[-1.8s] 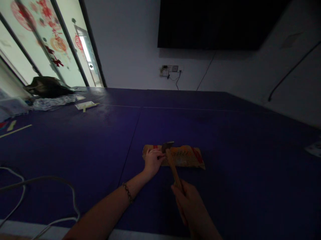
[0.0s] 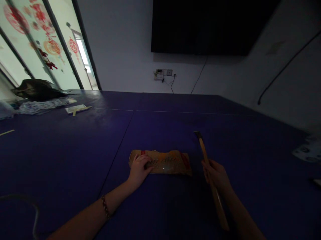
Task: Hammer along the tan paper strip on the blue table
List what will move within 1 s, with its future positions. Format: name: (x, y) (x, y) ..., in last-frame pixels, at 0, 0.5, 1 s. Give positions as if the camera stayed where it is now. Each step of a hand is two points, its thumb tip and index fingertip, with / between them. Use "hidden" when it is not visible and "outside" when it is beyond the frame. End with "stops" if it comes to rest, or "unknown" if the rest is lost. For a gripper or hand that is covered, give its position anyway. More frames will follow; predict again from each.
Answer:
wooden-handled hammer: (210, 177) (214, 181) (233, 188)
right hand: (200, 162)/(203, 167) (204, 167)/(207, 172) (219, 174)/(223, 182)

